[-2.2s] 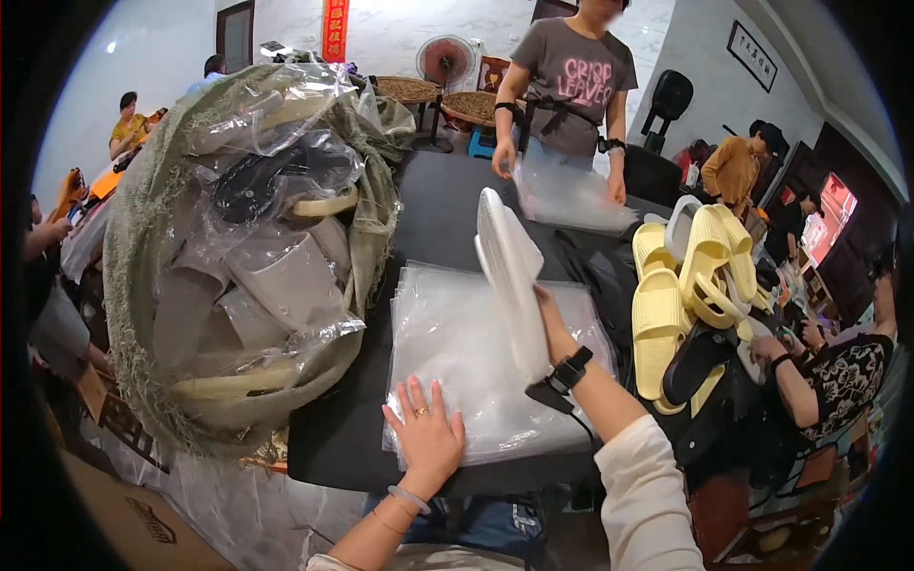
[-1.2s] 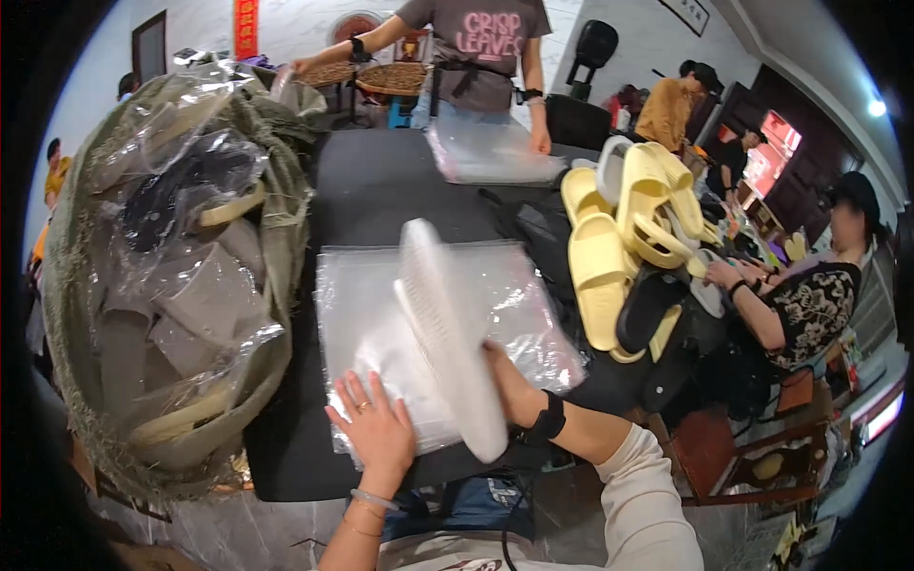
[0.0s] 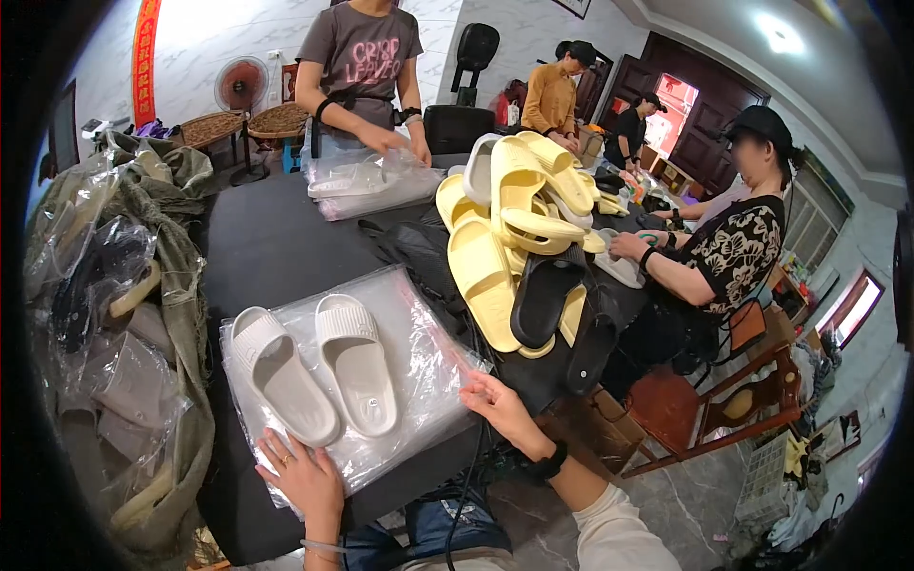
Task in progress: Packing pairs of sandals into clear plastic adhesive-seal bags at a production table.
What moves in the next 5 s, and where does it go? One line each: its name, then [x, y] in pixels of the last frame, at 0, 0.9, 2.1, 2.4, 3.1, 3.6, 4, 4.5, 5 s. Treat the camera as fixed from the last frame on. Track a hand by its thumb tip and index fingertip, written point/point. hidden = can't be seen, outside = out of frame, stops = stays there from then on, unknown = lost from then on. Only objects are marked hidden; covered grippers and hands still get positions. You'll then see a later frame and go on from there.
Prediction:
right hand: [462, 398]/[471, 373] [469, 385]/[464, 383] [454, 380]/[464, 384] [484, 379]/[491, 384] [436, 404]/[435, 375] [421, 418]/[421, 385] stops

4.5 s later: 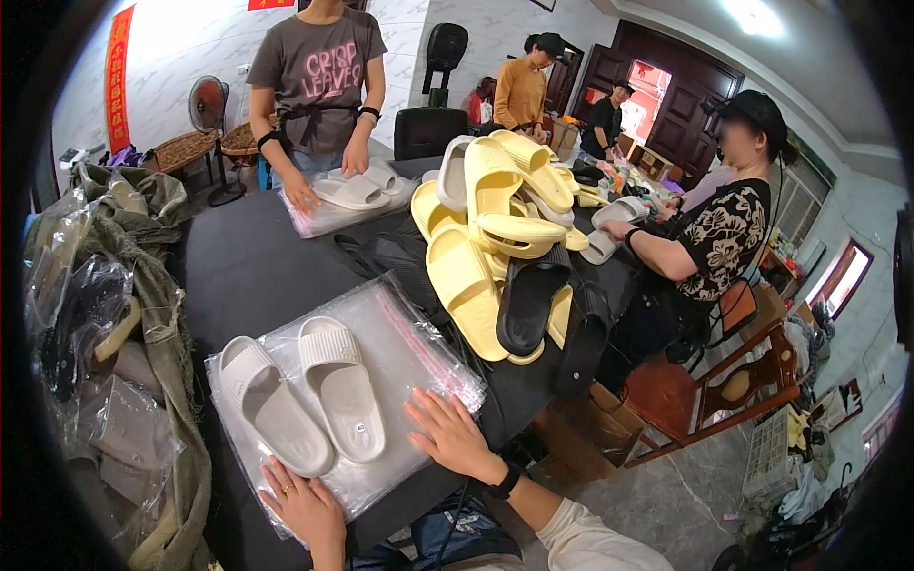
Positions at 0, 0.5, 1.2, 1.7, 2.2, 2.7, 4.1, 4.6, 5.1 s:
pair of white slide sandals: [310, 397] [310, 397] [310, 397] [310, 397] [310, 397] [310, 397] [319, 290] stops
right hand: [415, 436]/[412, 402] [416, 437]/[412, 402] [451, 413]/[466, 372] [546, 314]/[615, 245] [391, 466]/[387, 422] [402, 486]/[400, 438] [312, 294]/[317, 290] [333, 403]/[319, 413] [345, 394]/[342, 383]

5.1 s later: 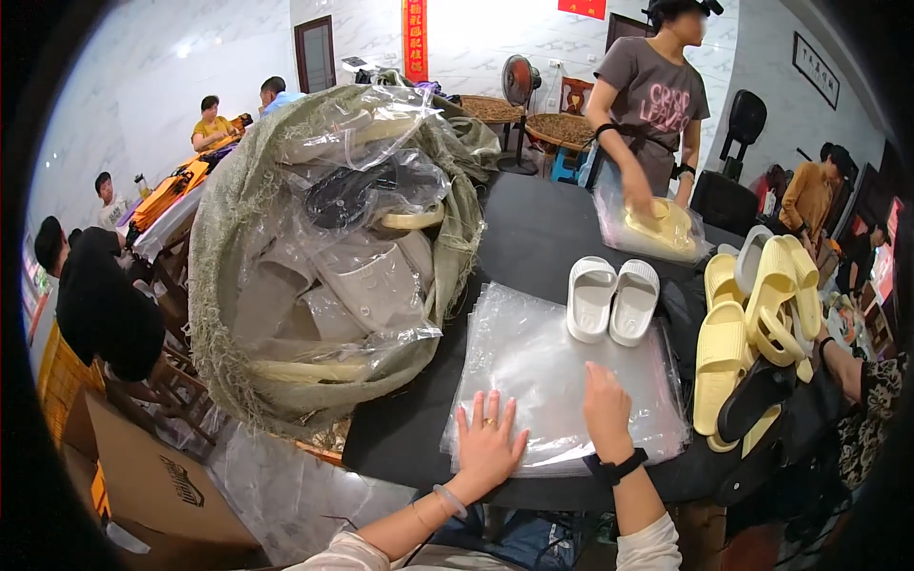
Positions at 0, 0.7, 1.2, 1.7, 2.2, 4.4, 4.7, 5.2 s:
pair of off-white slide sandals: hidden hidden [383, 161] [503, 370] [506, 365] [564, 388] [560, 382] [721, 375]
clear plastic bag of the off-white sandals: hidden hidden [422, 151] [540, 379] [544, 379] [576, 397] [572, 396] [588, 385]
right hand: [584, 385]/[586, 375] [569, 403]/[575, 383] [569, 407]/[574, 387] [557, 411]/[578, 382] [569, 436]/[578, 419] [601, 409]/[597, 382] [561, 394]/[567, 376] [713, 382]/[712, 365]

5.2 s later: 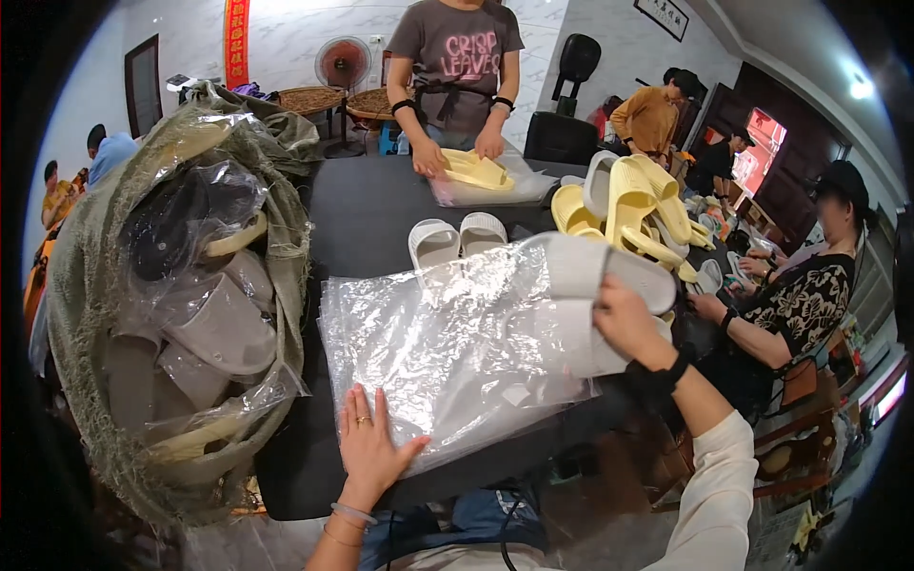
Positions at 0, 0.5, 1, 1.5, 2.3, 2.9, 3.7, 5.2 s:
pair of off-white slide sandals: [600, 303] [587, 284] [576, 367] [455, 337] [411, 305] [472, 277] stops
clear plastic bag of the off-white sandals: [464, 350] [438, 373] stops
right hand: [594, 310]/[587, 294] [624, 295]/[614, 283] [579, 371]/[564, 366] [479, 346]/[461, 334] [425, 292]/[428, 302] [478, 293]/[491, 269] [487, 285]/[492, 262] [486, 286]/[488, 268]

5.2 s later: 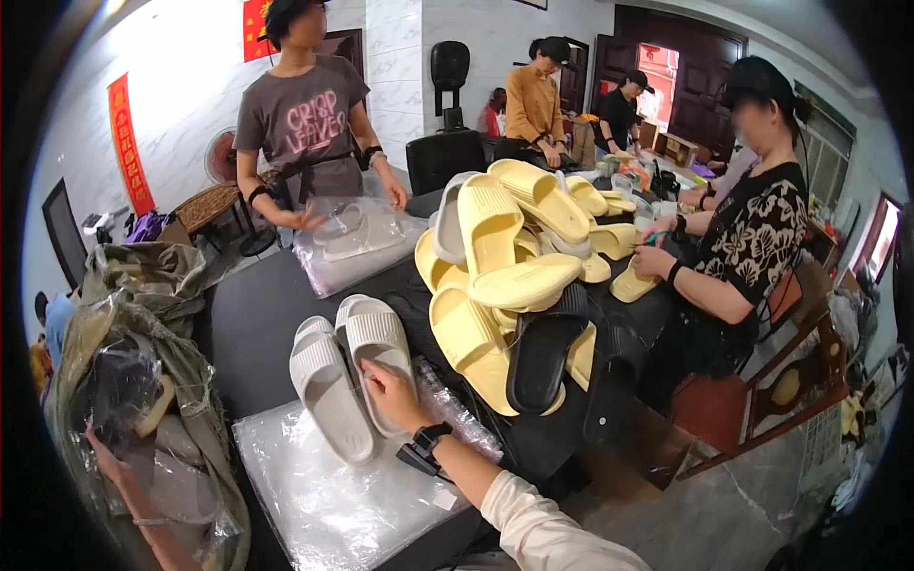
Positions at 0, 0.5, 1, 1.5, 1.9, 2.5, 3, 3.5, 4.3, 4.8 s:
pair of off-white slide sandals: [354, 378] [350, 378] [296, 364] stops
pair of black slide sandals: [121, 393] [205, 408] [310, 496] [355, 493] [345, 488] [345, 486] [333, 494] [334, 477] [348, 473] [359, 470]
clear plastic bag of the black sandals: [124, 388] [203, 395] [305, 478] [376, 485] [364, 478] [363, 476] [352, 485] [354, 473] [366, 468] [381, 465]
left hand: [87, 424]/[92, 421] [98, 442]/[104, 428] [254, 407]/[270, 410] [298, 410]/[287, 390] [380, 566]/[303, 517] [379, 564]/[307, 522] outside [297, 556]/[291, 559] [317, 535]/[291, 516] unknown
right hand: [369, 379]/[365, 359] [366, 380]/[362, 364] [370, 396]/[348, 406] [438, 447]/[434, 437] [408, 402]/[427, 406] [395, 371]/[392, 367] [462, 421]/[443, 442] [475, 422]/[470, 430] [441, 449]/[432, 442] [464, 443]/[442, 436]

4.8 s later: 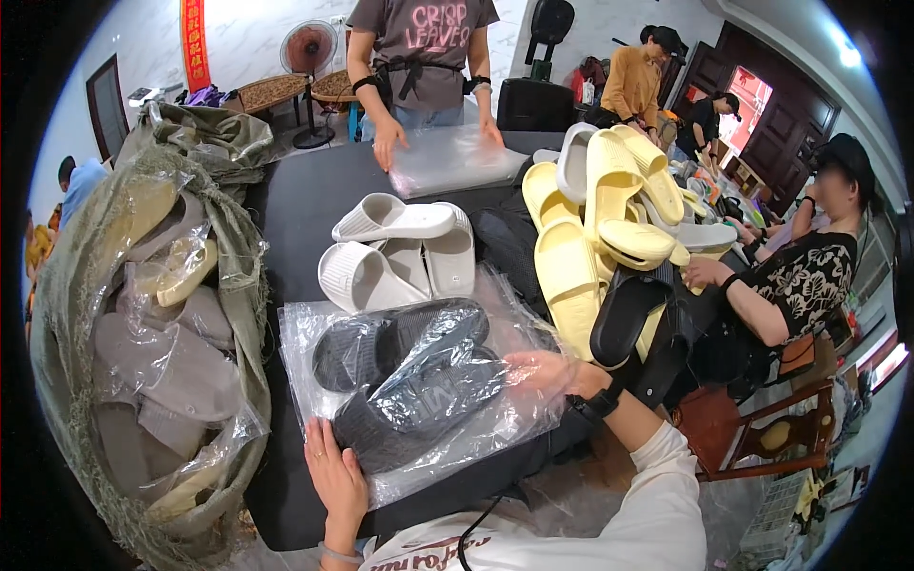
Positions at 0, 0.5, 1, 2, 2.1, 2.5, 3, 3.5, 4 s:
pair of black slide sandals: [407, 383] [403, 380] [402, 378] [417, 378] [456, 360] [603, 277] [664, 244] [500, 290] [416, 400]
clear plastic bag of the black sandals: [431, 383] [434, 384] [436, 380] [440, 382] [440, 383] [438, 369] [418, 380] [443, 369] [466, 358]
right hand: [527, 377]/[504, 365] [515, 365]/[502, 360] [503, 345]/[506, 340] [424, 384]/[416, 368] [460, 367]/[456, 355] [653, 293]/[640, 273] [697, 293]/[690, 272] [614, 349]/[596, 339] [425, 392]/[408, 400]

